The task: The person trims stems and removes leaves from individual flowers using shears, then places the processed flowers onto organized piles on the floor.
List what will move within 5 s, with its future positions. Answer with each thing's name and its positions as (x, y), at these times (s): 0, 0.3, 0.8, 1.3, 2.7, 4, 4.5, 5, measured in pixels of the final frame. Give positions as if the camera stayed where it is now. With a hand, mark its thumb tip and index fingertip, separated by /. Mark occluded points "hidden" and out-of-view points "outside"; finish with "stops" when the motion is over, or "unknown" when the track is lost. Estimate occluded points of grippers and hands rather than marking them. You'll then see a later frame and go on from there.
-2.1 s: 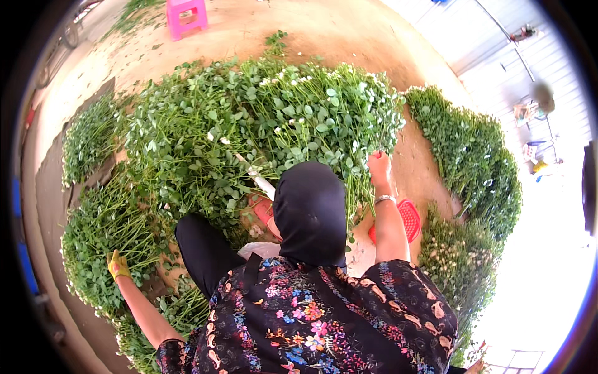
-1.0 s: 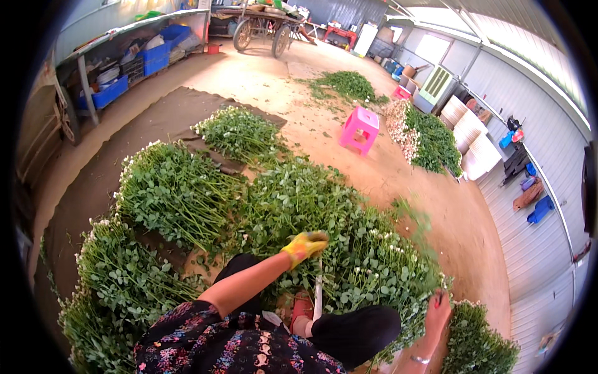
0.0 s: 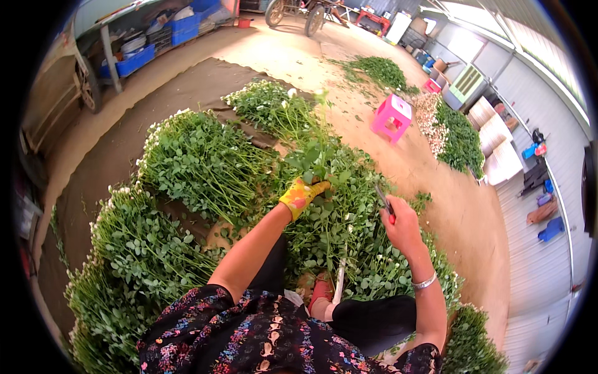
red-handled shears: (386, 203) (387, 182) (396, 186) (402, 191) (404, 192) (410, 190) (415, 191) (398, 198)
leafy white rose stem: (313, 154) (338, 159) (356, 173) (357, 177) (365, 189) (370, 194) stops
left hand: (327, 185)/(322, 182) (342, 196)/(346, 192) (355, 210)/(360, 205) (356, 215)/(359, 211) (357, 218)/(355, 214) (361, 224)/(364, 217) stops
right hand: (385, 213)/(388, 201) (387, 193)/(393, 184) (396, 196)/(401, 193) (400, 200)/(405, 201) (408, 206)/(413, 206) (416, 207)/(416, 210) (418, 206)/(419, 211) (400, 210)/(404, 217)

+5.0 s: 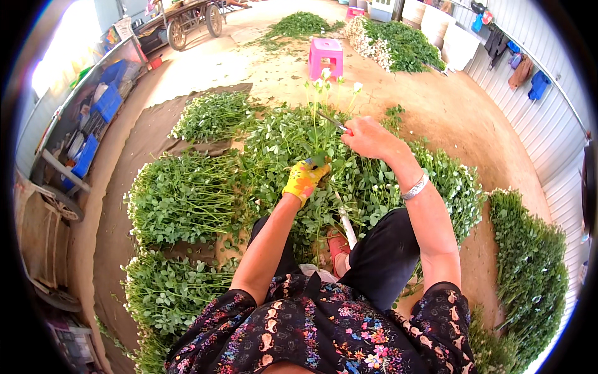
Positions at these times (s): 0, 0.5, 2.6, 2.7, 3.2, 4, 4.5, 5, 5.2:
red-handled shears: (338, 124) (333, 120) (327, 175) (327, 174) (372, 127) (438, 227) (397, 211) (411, 197) (409, 173)
leafy white rose stem: (317, 138) (320, 136) (166, 289) (174, 300) hidden hidden hidden hidden hidden
leafy white rose stem: hidden hidden hidden hidden hidden hidden hidden (404, 193) (397, 162)
left hand: (327, 167)/(329, 161) (324, 166)/(324, 160) (196, 281)/(196, 279) (204, 298)/(204, 298) (211, 299)/(212, 303) (184, 279)/(184, 281) (219, 275)/(218, 275) (255, 248)/(253, 244) (335, 197)/(335, 192)
right hand: (347, 134)/(357, 139) (346, 128)/(353, 127) (333, 194)/(325, 189) (332, 192)/(323, 186) (368, 149)/(364, 143) (435, 236)/(439, 233) (396, 219)/(400, 217) (402, 206)/(404, 199) (399, 182)/(401, 172)

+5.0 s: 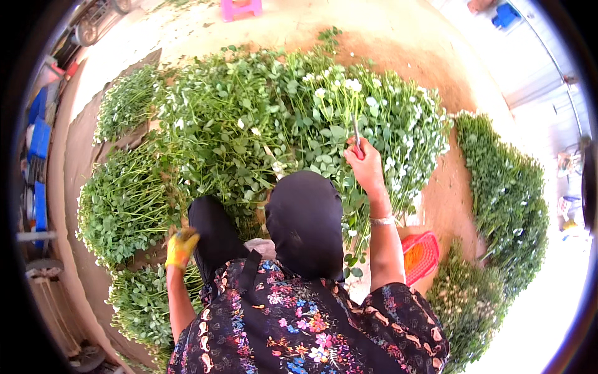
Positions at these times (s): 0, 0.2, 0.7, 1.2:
red-handled shears: (357, 139) (347, 116) (268, 88) (223, 89)
leafy white rose stem: (348, 136) (327, 103) (210, 93) (190, 93)
left hand: (197, 237)/(194, 232) (254, 166)/(256, 156) (219, 106)/(220, 99) (195, 106)/(194, 96)
right hand: (346, 152)/(349, 143) (334, 130)/(336, 116) (266, 103)/(263, 84) (224, 104)/(231, 89)

